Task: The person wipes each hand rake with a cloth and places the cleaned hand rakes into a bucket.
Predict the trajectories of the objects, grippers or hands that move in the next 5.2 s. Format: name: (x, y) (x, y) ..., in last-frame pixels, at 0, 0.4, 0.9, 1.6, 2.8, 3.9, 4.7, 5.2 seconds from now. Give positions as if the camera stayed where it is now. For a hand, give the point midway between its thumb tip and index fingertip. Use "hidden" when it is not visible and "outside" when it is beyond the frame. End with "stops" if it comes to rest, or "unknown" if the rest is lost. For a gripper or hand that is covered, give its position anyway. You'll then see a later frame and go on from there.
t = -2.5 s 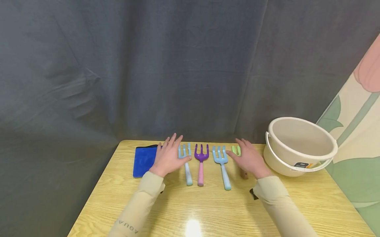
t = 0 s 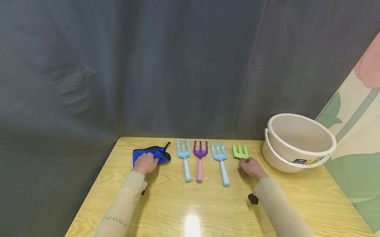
blue cloth with black trim: (151, 155) (155, 157) (153, 145) (162, 135) (193, 138) (182, 135) (195, 146) (191, 138)
green hand rake with wooden handle: (242, 158) (242, 159) (242, 154) (229, 148) hidden (199, 154) hidden hidden
left hand: (160, 160) (156, 157) (149, 143) (159, 134) (203, 146) (186, 133) (208, 154) (203, 142)
right hand: (245, 166) (244, 165) (245, 159) (235, 153) (210, 156) (205, 156) stops

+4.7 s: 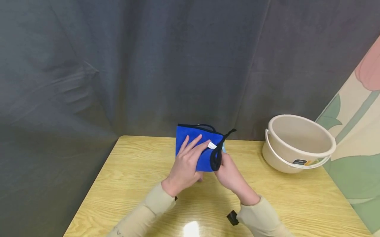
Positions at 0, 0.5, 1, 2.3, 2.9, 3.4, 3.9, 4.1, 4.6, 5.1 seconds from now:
blue cloth with black trim: (199, 145) (194, 137) (187, 135) (200, 140) (193, 134) (189, 131) (192, 133) (197, 137) (204, 140) (191, 128)
left hand: (210, 154) (205, 142) (191, 135) (211, 151) (204, 141) (197, 132) (206, 138) (210, 144) (215, 151) (200, 132)

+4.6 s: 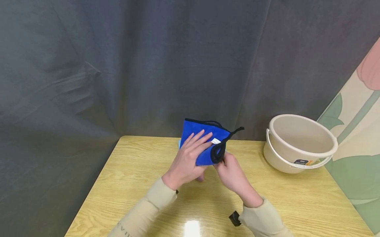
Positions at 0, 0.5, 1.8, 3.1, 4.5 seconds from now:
blue cloth with black trim: (204, 140) (192, 128) (191, 131) (203, 149) (204, 146)
green hand rake with wooden handle: (208, 153) (208, 154) (209, 152) (208, 150) (208, 145)
left hand: (216, 151) (200, 132) (196, 133) (202, 140) (204, 144)

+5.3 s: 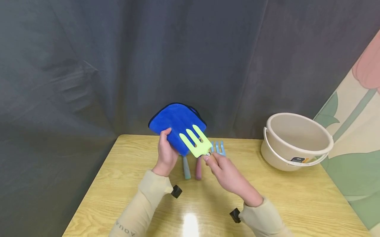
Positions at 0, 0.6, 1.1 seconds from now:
blue cloth with black trim: (177, 125) (187, 131) (201, 142)
green hand rake with wooden handle: (204, 151) (204, 149) (207, 140)
left hand: (179, 126) (188, 132) (206, 147)
right hand: (210, 162) (211, 159) (212, 151)

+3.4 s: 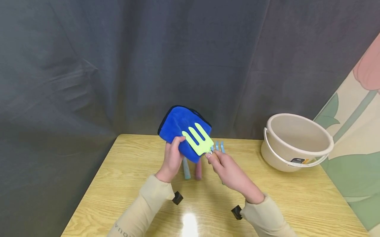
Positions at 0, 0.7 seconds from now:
blue cloth with black trim: (184, 131) (172, 124)
green hand rake with wooden handle: (206, 149) (232, 139)
left hand: (189, 133) (175, 127)
right hand: (212, 160) (239, 147)

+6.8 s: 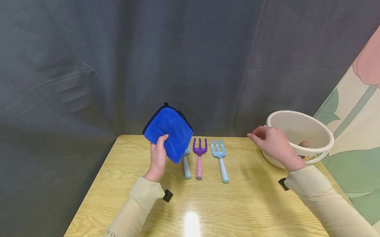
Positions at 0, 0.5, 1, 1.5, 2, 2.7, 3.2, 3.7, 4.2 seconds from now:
blue cloth with black trim: (169, 133) (169, 133) (169, 134) (169, 134) (170, 134) (170, 134) (170, 134) (168, 133) (167, 125)
light blue hand rake: (221, 160) (221, 160) (221, 160) (221, 160) (223, 160) (226, 158) (226, 151) (223, 148) (218, 146)
right hand: (255, 137) (239, 156) (231, 165) (227, 171) (228, 169) (228, 166) (230, 159) (228, 155) (222, 155)

